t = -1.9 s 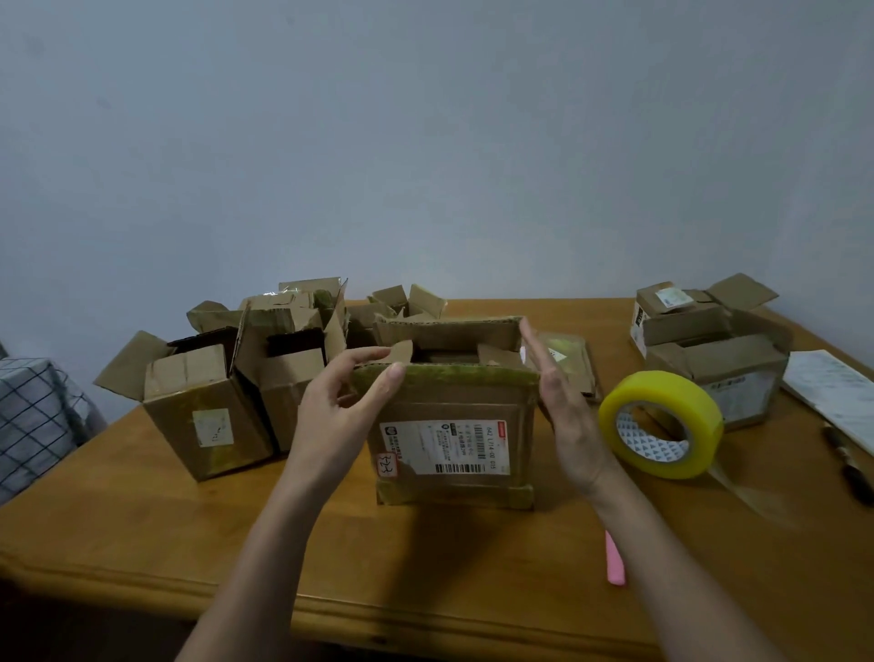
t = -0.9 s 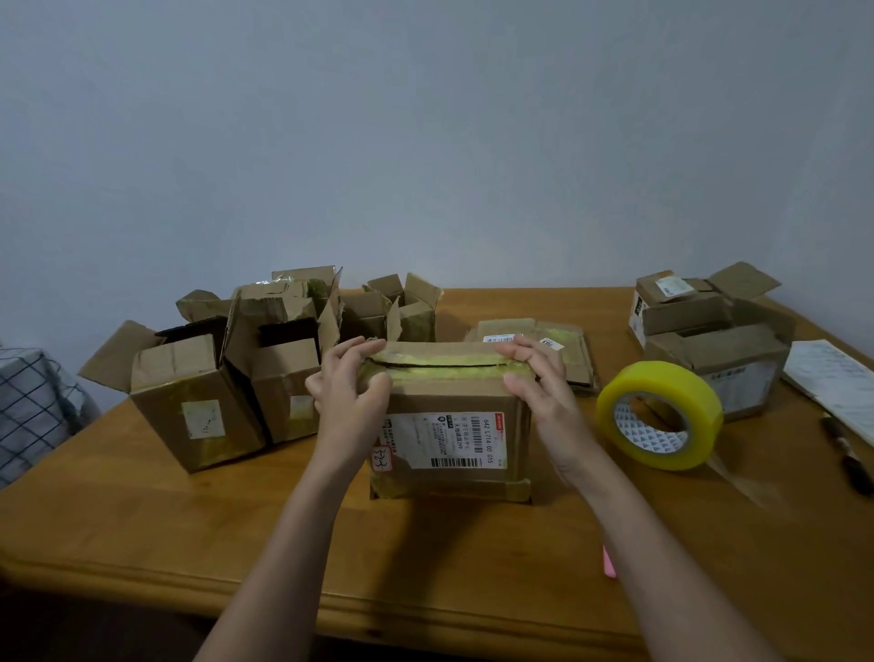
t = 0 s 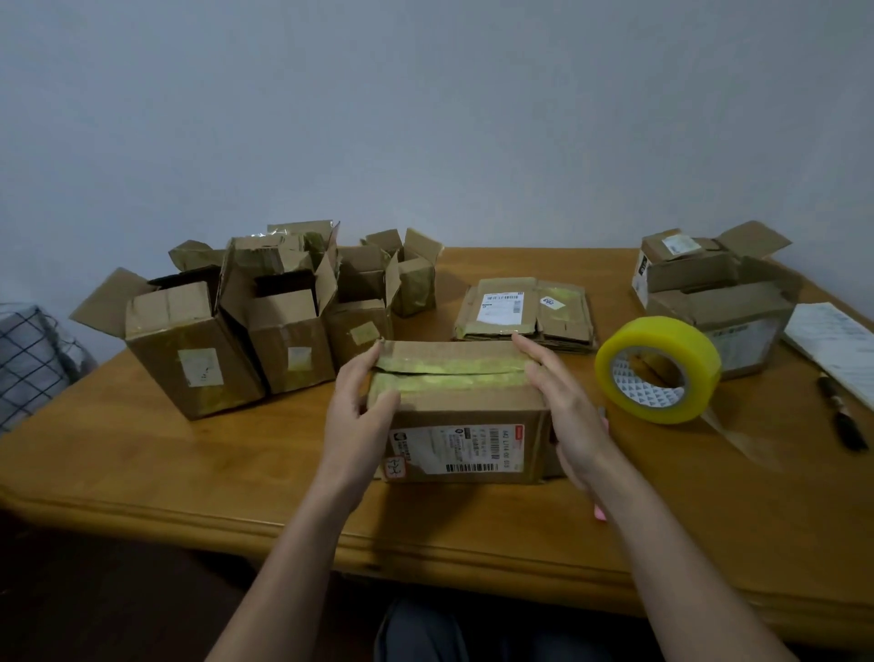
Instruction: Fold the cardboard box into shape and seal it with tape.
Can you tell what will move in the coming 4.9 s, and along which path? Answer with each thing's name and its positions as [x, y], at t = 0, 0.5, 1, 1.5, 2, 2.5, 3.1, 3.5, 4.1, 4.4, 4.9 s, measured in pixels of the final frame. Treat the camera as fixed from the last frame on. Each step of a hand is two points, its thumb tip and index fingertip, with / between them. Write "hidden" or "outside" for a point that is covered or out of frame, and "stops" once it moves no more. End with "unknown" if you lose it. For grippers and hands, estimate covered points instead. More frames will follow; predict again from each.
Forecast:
yellow packing tape roll: [657, 370] [657, 370] [657, 370] [657, 370] [676, 371] [715, 266] [457, 301] [443, 323] stops
left hand: [397, 380]/[385, 336] [396, 393]/[393, 344] [399, 380]/[378, 326] [634, 341]/[608, 289] [633, 361]/[623, 360] [651, 248]/[631, 250] [410, 295]/[392, 301] [415, 340]/[391, 336] [425, 344]/[416, 340] stops
right hand: [522, 358]/[509, 331] [537, 352]/[512, 333] [550, 345]/[548, 326] [721, 459]/[744, 443] [757, 444]/[751, 449] [781, 384]/[776, 380] [566, 378]/[564, 371] [569, 389]/[553, 378] [561, 367]/[562, 365] [548, 371]/[559, 374] [570, 369]/[560, 348]

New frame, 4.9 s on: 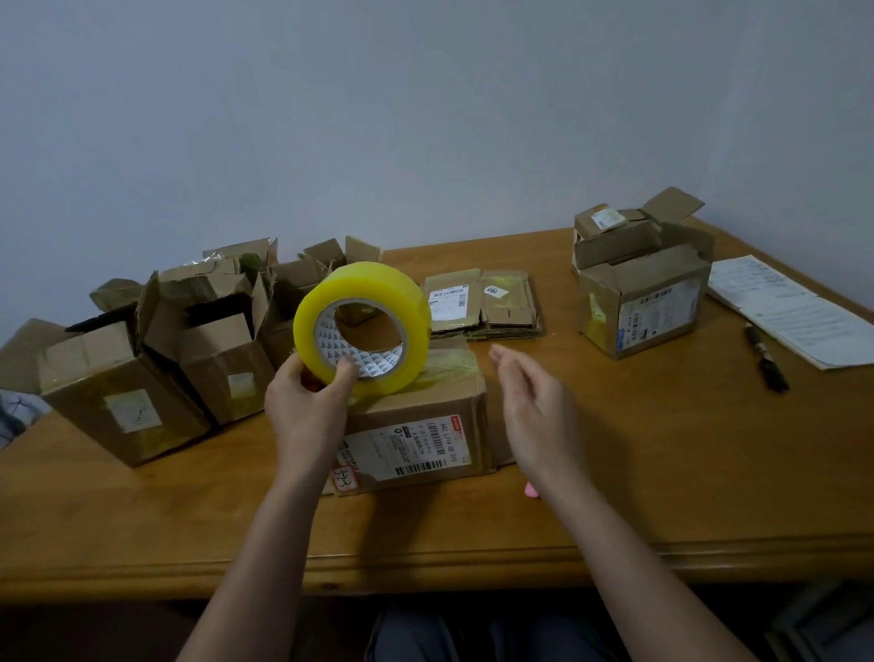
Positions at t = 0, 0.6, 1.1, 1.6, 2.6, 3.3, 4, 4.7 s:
long cardboard box with red and white shipping label: [407, 418] [393, 423] [388, 425] [390, 416] [432, 391] [437, 390] [437, 387] [433, 380]
yellow packing tape roll: [362, 329] [324, 340] [274, 347] [234, 386] [286, 435] [317, 485] [331, 490] [327, 492]
pink utility knife: [531, 489] [531, 489] [531, 489] [531, 489] [531, 489] [531, 489] [531, 489] [537, 456]
left hand: [352, 351]/[346, 353] [294, 347]/[289, 348] [231, 338]/[204, 301] [199, 383]/[170, 343] [280, 390]/[305, 368] [346, 402]/[361, 395] [362, 397]/[364, 410] [355, 396]/[362, 416]
right hand: [497, 356]/[489, 337] [410, 416]/[435, 330] [402, 422]/[411, 341] [387, 425]/[385, 348] [348, 409]/[390, 373] [398, 400]/[375, 362] [384, 387]/[391, 361] [549, 433]/[540, 426]

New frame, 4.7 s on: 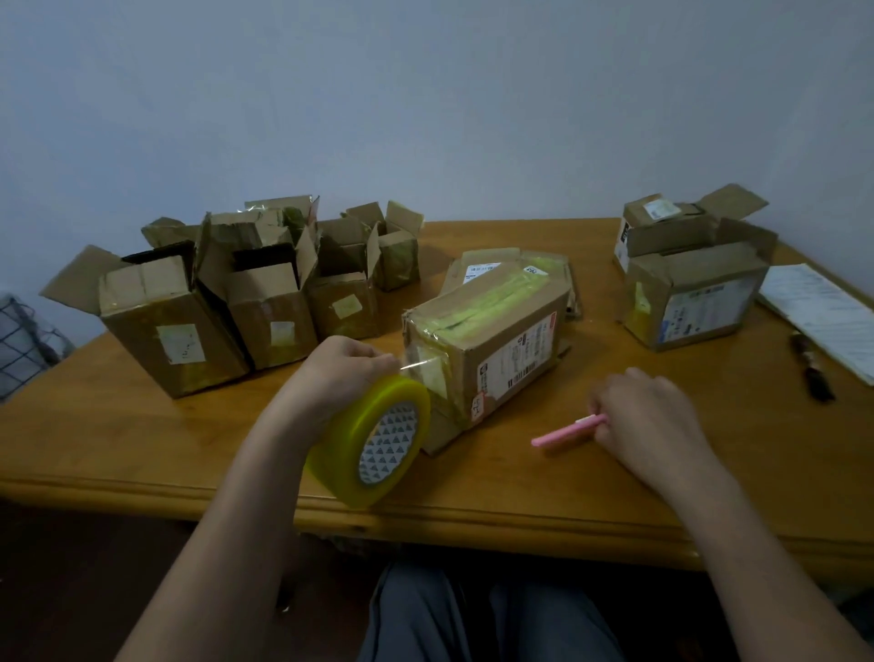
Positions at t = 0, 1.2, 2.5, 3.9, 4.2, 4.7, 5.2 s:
yellow packing tape roll: [370, 438] [368, 444] [360, 452] [637, 386] [629, 374] [630, 375] [622, 370]
pink utility knife: [579, 429] [483, 359] [484, 341] [729, 467] [723, 455] [821, 422] [821, 422]
left hand: [402, 352]/[406, 372] [384, 348]/[394, 356] [365, 367]/[378, 377] [681, 400]/[592, 276] [607, 391]/[618, 314] [624, 360]/[662, 311] [543, 289]/[560, 263]
right hand: [586, 412]/[577, 405] [444, 355]/[459, 372] [439, 328]/[448, 346] [672, 347]/[670, 376] [670, 356]/[668, 382] [693, 388]/[710, 406] [723, 371]/[802, 294]

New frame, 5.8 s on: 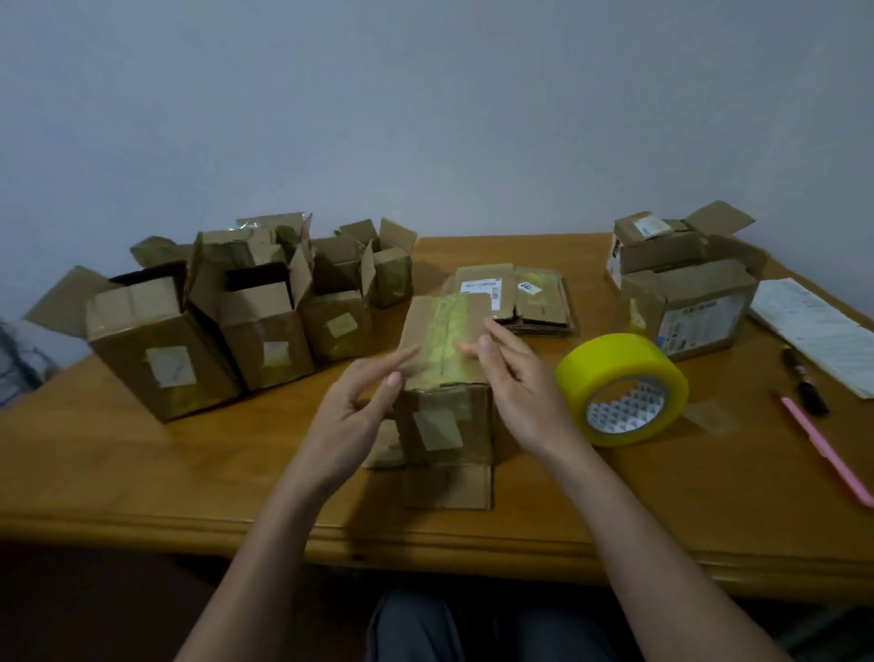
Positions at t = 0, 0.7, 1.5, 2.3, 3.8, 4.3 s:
long cardboard box with red and white shipping label: [445, 382] [441, 382] [435, 380] [413, 384] [318, 392] [259, 391]
left hand: [397, 370]/[421, 348] [433, 394]/[418, 387] [412, 407]/[405, 379] [422, 415]/[395, 373] [265, 397]/[270, 410] [197, 396]/[203, 413]
right hand: [476, 339]/[450, 340] [442, 396]/[444, 361] [428, 401]/[442, 355] [447, 313]/[442, 302] [360, 386]/[354, 393] [286, 384]/[295, 377]

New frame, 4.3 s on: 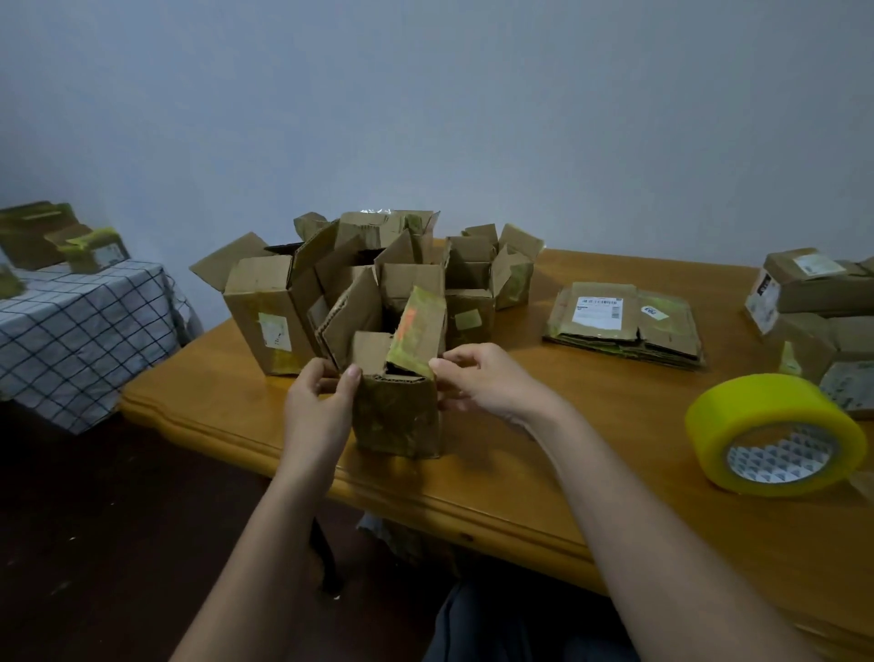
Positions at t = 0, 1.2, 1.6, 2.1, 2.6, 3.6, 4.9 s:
squarish cardboard box with white label and small sticker: [624, 319] [624, 319] [630, 311] [630, 303] [640, 295] [628, 378] [670, 421]
left hand: [356, 359]/[356, 374] [590, 348]/[579, 319] [582, 341]/[566, 311] [580, 336]/[562, 308] [566, 309]/[564, 291] [543, 311]/[573, 312] [632, 373]/[635, 340]
right hand: [429, 363]/[431, 358] [645, 380]/[661, 351] [652, 366]/[659, 344] [653, 355]/[669, 329] [678, 319]/[705, 276] [779, 272]/[736, 278] [709, 336]/[674, 330]

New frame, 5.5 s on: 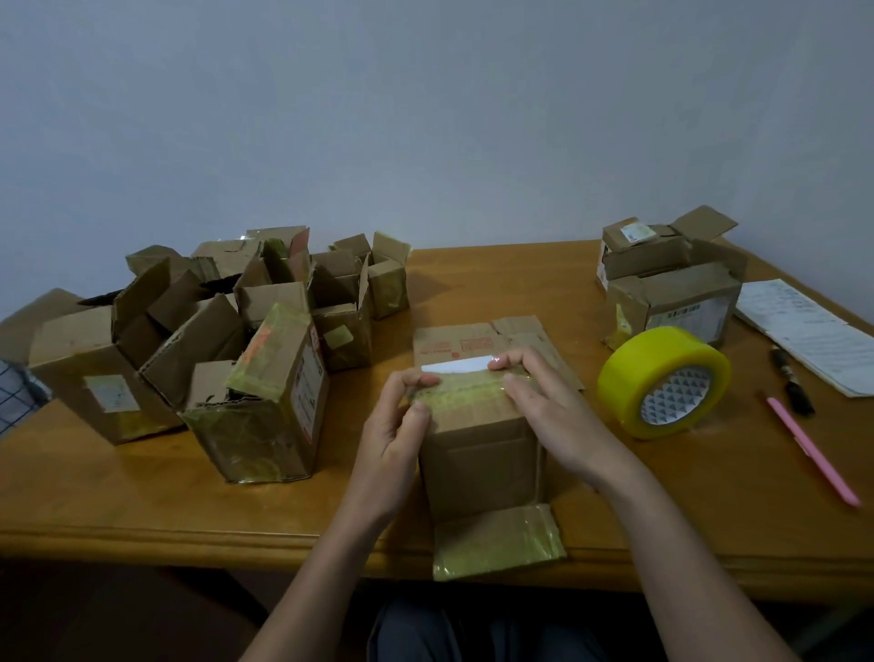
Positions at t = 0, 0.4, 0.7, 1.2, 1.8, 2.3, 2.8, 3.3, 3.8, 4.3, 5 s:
yellow packing tape roll: [664, 382] [664, 382] [664, 382] [664, 382] [664, 382] [665, 383] [638, 365] [638, 359] [668, 301] [544, 226] [441, 292]
squarish cardboard box with white label and small sticker: [478, 444] [486, 397] [483, 392] [479, 387] stops
left hand: [421, 401]/[441, 384] [439, 357]/[454, 346] [436, 357]/[451, 348] [428, 357]/[447, 344] [432, 311]/[446, 287] [667, 384]/[646, 326] [625, 355]/[615, 305] [623, 353]/[612, 296] [641, 297]/[619, 237] [513, 220]/[478, 161] [407, 282]/[399, 239]
right hand: [504, 370]/[485, 369] [518, 333]/[493, 335] [512, 337]/[496, 344] [511, 333]/[495, 337] [619, 288]/[596, 286] [702, 444]/[715, 419] [695, 415]/[696, 417] [652, 424]/[666, 419] [719, 373]/[718, 375] [641, 312]/[625, 326] [559, 353]/[556, 339]

